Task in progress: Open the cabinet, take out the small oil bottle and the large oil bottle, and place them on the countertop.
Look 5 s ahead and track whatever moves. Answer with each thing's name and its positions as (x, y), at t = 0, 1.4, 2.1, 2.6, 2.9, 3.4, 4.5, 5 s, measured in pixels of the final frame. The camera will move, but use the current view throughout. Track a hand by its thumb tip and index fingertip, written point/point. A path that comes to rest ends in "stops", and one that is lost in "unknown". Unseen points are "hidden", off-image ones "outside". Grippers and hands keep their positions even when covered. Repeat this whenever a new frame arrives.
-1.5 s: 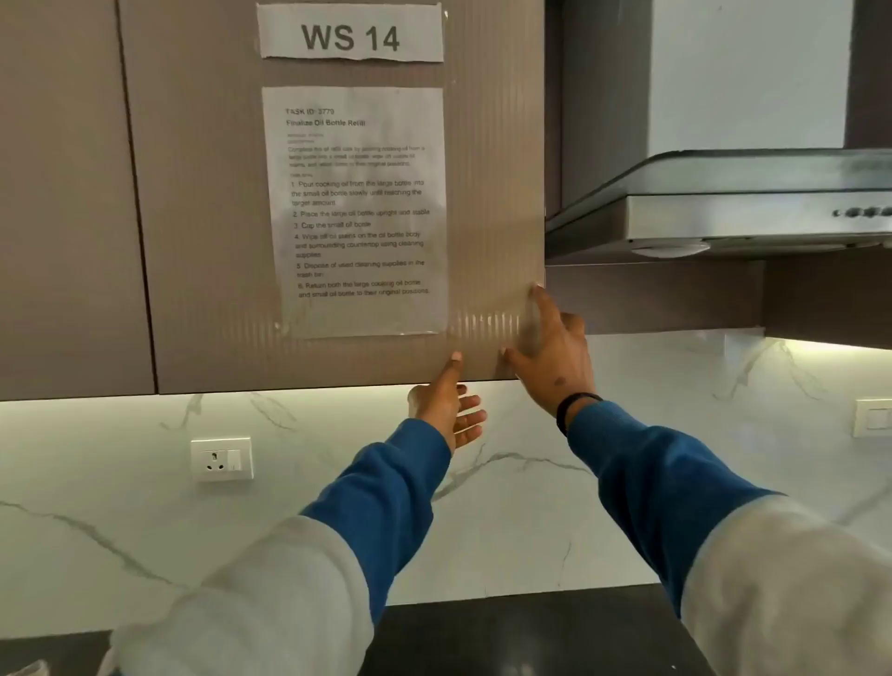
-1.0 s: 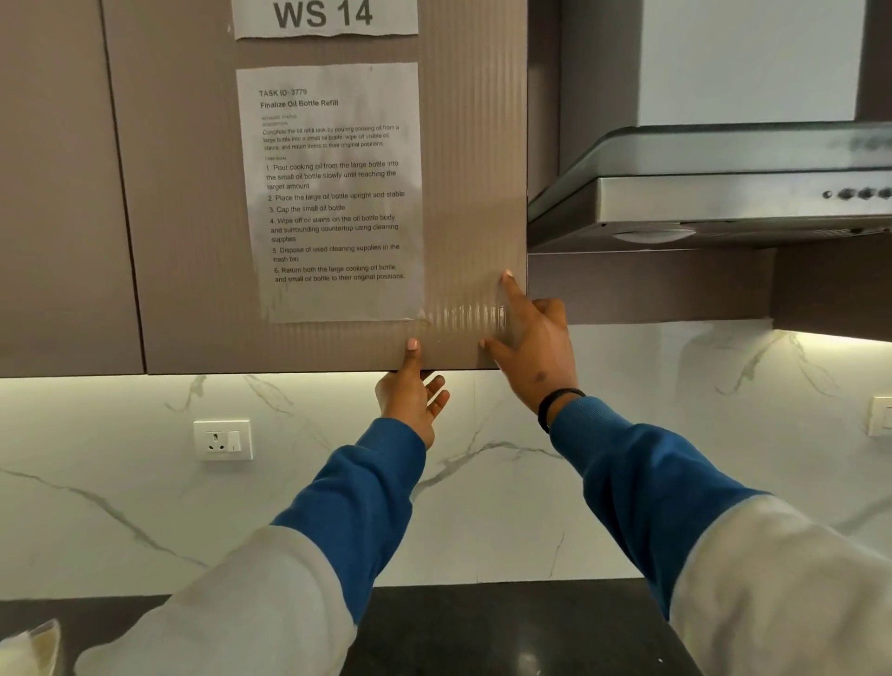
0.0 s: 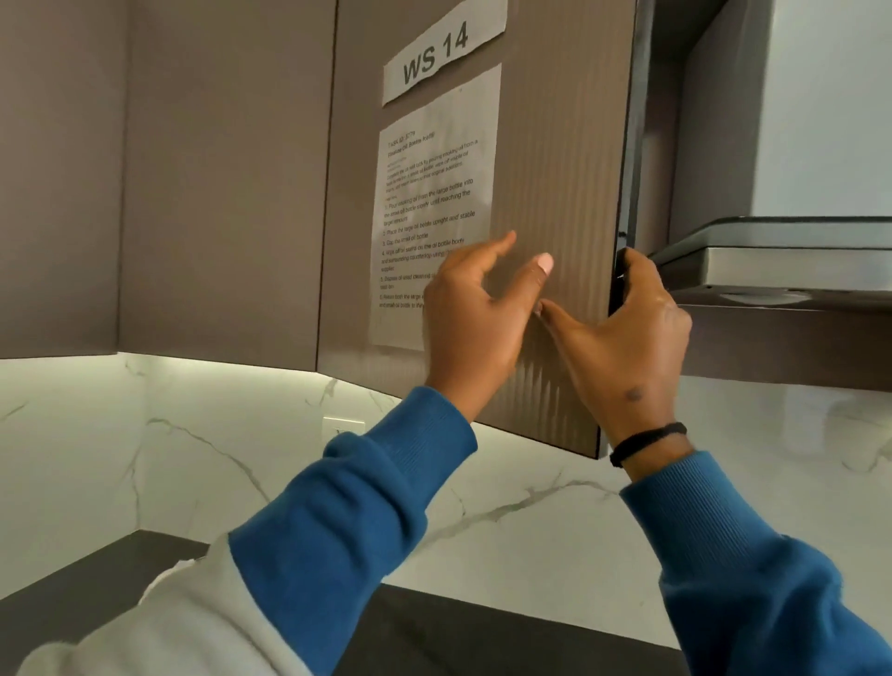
brown cabinet door: (467, 202) (167, 120) (143, 117) (125, 174) stops
small glass oil bottle: hidden (445, 323) (445, 323) (445, 323) (445, 323) (445, 323) (446, 315) (434, 355)
left hand: (542, 259)/(509, 234) outside outside (171, 257)/(178, 232) (369, 311)/(372, 299) (443, 319)/(423, 303) (450, 305)/(444, 301) (436, 347)/(430, 325)
right hand: (539, 296)/(609, 250) outside outside (176, 335)/(190, 297) (371, 351)/(391, 321) (459, 342)/(481, 315) (450, 311)/(460, 308) (433, 355)/(455, 330)

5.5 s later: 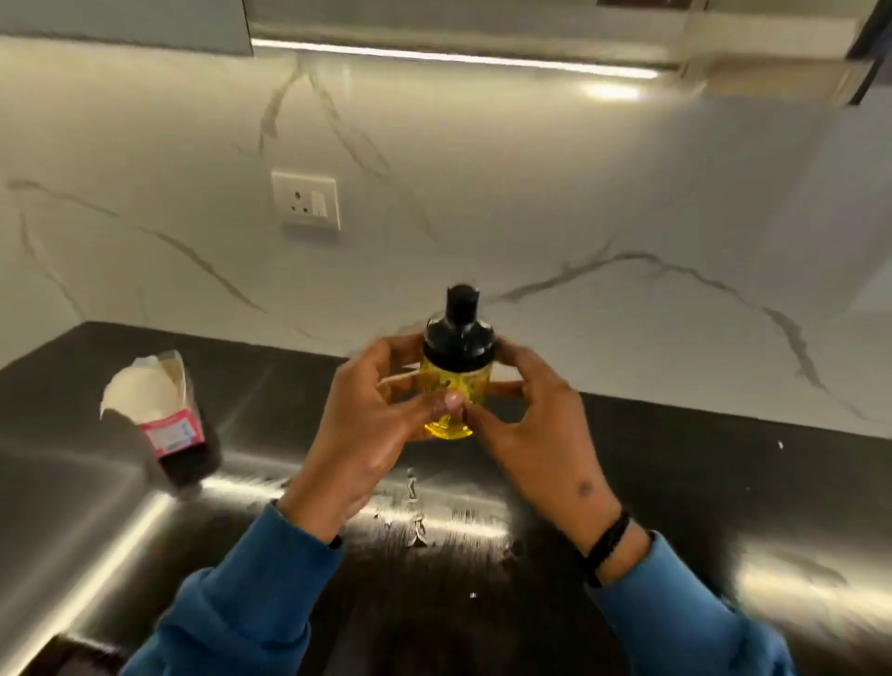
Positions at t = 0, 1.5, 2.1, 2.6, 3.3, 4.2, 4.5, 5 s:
small glass oil bottle: (454, 387) (437, 519) stops
large plastic oil bottle: outside outside outside outside outside outside outside (621, 394)
black cap with yellow brush: (461, 309) (437, 486) stops
red bottle cap: outside outside outside outside outside hidden outside (661, 254)
left hand: (462, 398)/(437, 345) (400, 538)/(404, 491) (471, 313)/(470, 289) outside outside outside (873, 21)/outside (643, 457)/(609, 401)
right hand: (450, 400)/(476, 332) (457, 531)/(473, 479) (500, 308)/(511, 277) outside outside outside (726, 84)/outside (578, 453)/(616, 390)

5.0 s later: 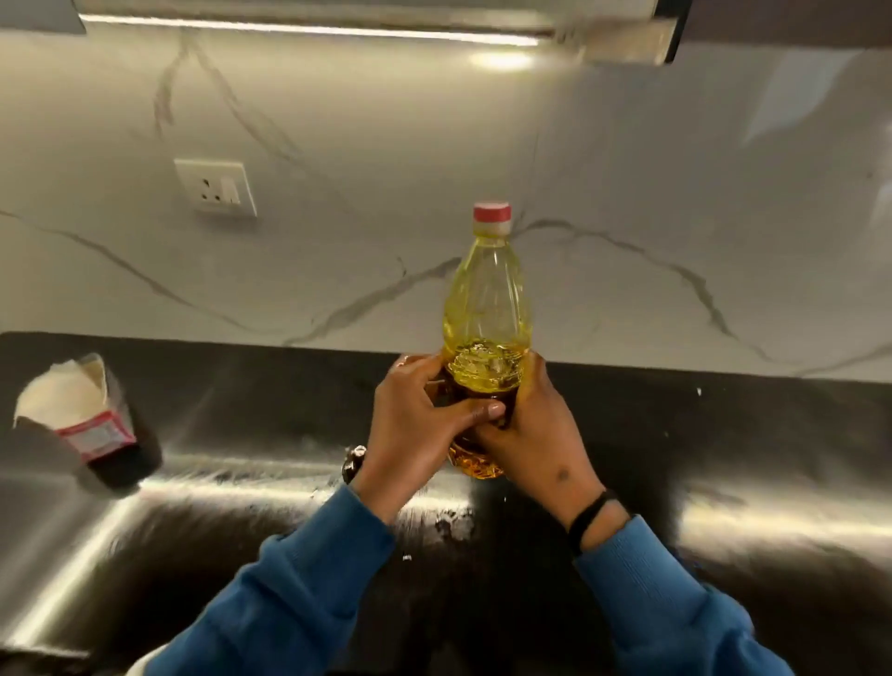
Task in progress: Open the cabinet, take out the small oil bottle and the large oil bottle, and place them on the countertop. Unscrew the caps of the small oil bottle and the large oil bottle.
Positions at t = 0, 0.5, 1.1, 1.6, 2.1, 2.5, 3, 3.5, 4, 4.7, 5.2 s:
small glass oil bottle: (354, 471) (354, 471) (354, 471) (354, 471) (351, 489) (350, 479) (344, 477) (353, 473) stops
large plastic oil bottle: (486, 348) (480, 455) (489, 474) (473, 462) stops
black cap with yellow brush: (355, 456) (355, 456) (355, 456) (355, 456) (356, 460) (357, 455) (355, 451) (358, 430) (361, 420) (365, 429) (368, 439)
red bottle cap: (492, 212) (485, 384) (500, 416) stops
left hand: (509, 404)/(485, 357) (493, 504)/(472, 463) (492, 527)/(463, 466) (389, 517)/(380, 500) (369, 494)/(338, 452) (370, 490)/(358, 447) (366, 484)/(353, 446) stops
right hand: (457, 408)/(493, 347) (461, 503)/(490, 456) (469, 522)/(498, 477) (391, 542)/(393, 556) (344, 458)/(364, 432) (340, 452)/(359, 454) (338, 445)/(356, 449) (344, 419)/(363, 427) (350, 406)/(368, 415) (355, 417)/(374, 423) (359, 426)/(375, 433)

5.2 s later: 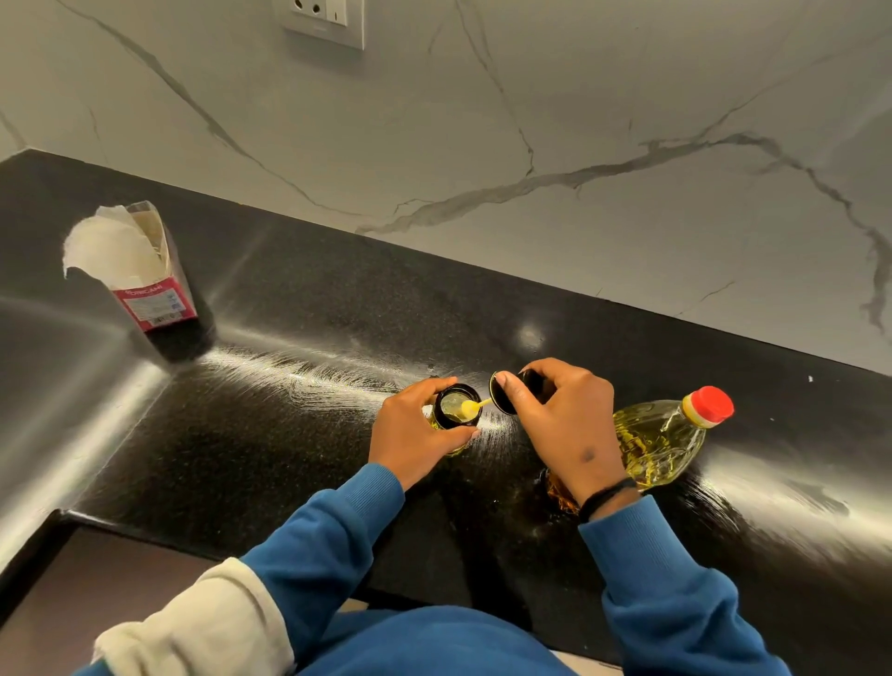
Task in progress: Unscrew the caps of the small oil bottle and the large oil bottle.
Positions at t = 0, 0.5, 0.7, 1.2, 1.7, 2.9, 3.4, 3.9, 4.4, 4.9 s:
large plastic oil bottle: (651, 445) (651, 445) (651, 445) (651, 445) (651, 445) (667, 467) (663, 469) (654, 460) (638, 451) (638, 451)
black cap with yellow brush: (514, 390) (556, 396) (549, 425) (503, 475) (504, 478) (497, 472) stops
red bottle cap: (712, 404) (712, 404) (712, 404) (712, 404) (712, 404) (698, 397) (696, 388) (706, 382) (832, 437) (683, 522)
left hand: (479, 431)/(453, 380) (502, 398)/(492, 395) (533, 425)/(535, 413) (493, 468)/(499, 458) (496, 467)/(495, 446) (702, 428)/(696, 416) (722, 433)/(698, 404) (712, 430)/(699, 412) (784, 458)/(770, 419) (673, 535)/(686, 530)
right hand: (502, 371)/(515, 380) (559, 398)/(578, 407) (542, 438)/(563, 445) (496, 480)/(509, 487) (511, 490)/(531, 486) (683, 391)/(693, 382) (689, 396)/(692, 378) (699, 392)/(702, 377) (848, 451)/(882, 445) (694, 535)/(708, 539)

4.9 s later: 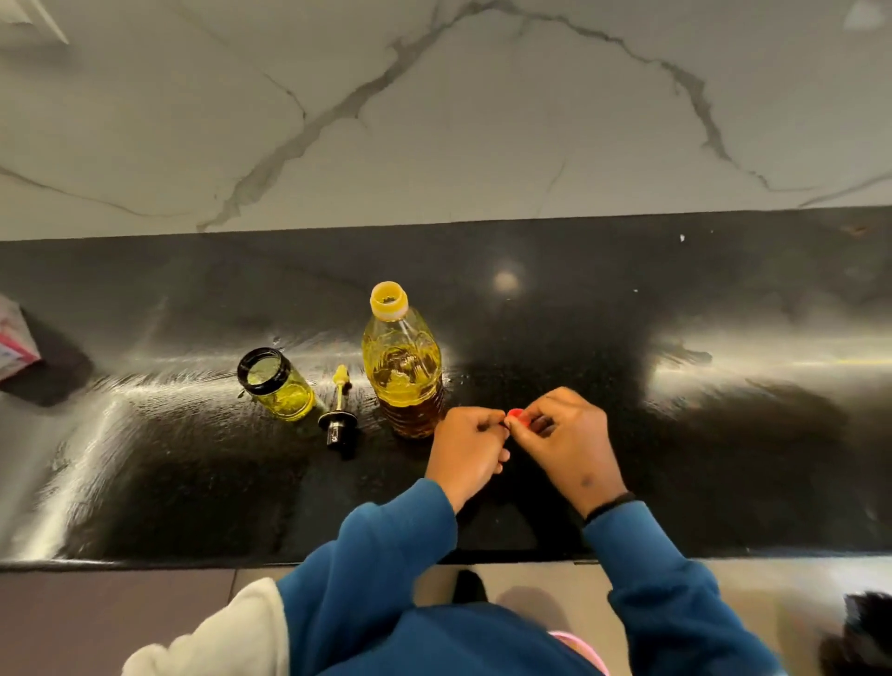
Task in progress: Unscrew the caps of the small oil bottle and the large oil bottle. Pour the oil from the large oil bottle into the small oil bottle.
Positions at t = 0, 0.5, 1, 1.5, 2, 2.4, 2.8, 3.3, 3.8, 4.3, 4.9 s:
left hand: (494, 430)/(512, 422) (496, 431)/(518, 434) (486, 438)/(508, 434) (370, 453)/(390, 444) (273, 447)/(273, 429) (240, 432)/(238, 414) (247, 410)/(214, 377) (290, 394)/(243, 336) (279, 401)/(230, 338) (308, 366)/(268, 307) (424, 391)/(379, 326)
right hand: (512, 424)/(522, 425) (510, 434)/(513, 427) (491, 424)/(491, 407) (383, 451)/(383, 436) (301, 464)/(302, 434) (280, 456)/(290, 433) (279, 426)/(289, 406) (321, 440)/(318, 409) (316, 431)/(311, 392) (328, 424)/(349, 416) (388, 414)/(417, 359)

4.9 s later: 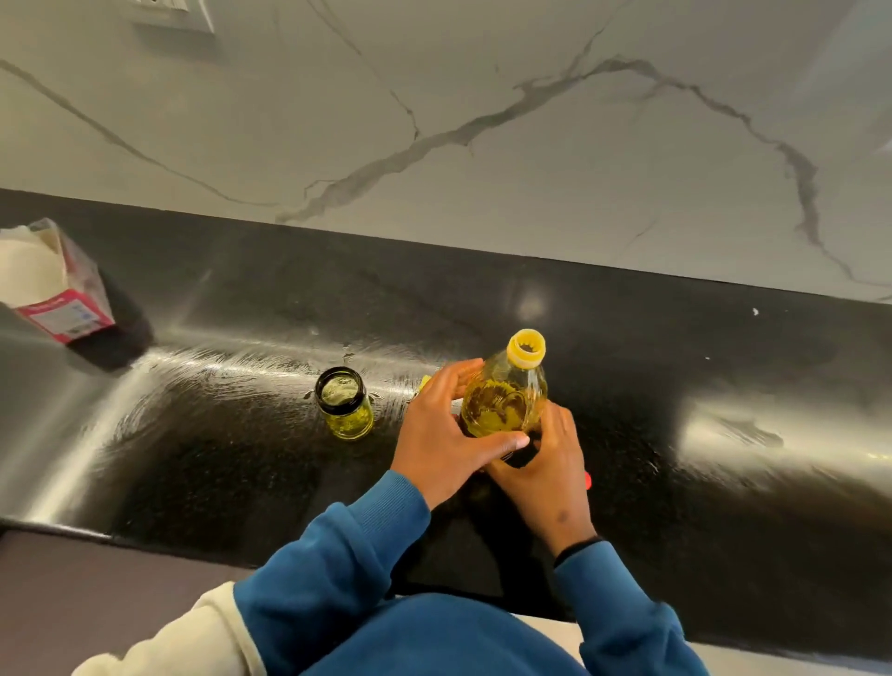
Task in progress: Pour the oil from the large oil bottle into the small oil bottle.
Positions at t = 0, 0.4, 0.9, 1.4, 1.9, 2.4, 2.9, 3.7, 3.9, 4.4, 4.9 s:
large plastic oil bottle: (503, 400) (504, 397) (438, 374) (420, 401) (417, 418) stops
left hand: (527, 437)/(486, 363) (537, 436)/(486, 376) (491, 392)/(426, 355) (459, 384)/(404, 375) (436, 388)/(387, 386) (426, 394)/(387, 397) stops
right hand: (476, 451)/(510, 399) (457, 442)/(507, 383) (435, 432)/(457, 334) (424, 451)/(427, 343) (419, 461)/(409, 355) (417, 460)/(401, 357) (418, 457)/(398, 359) stops

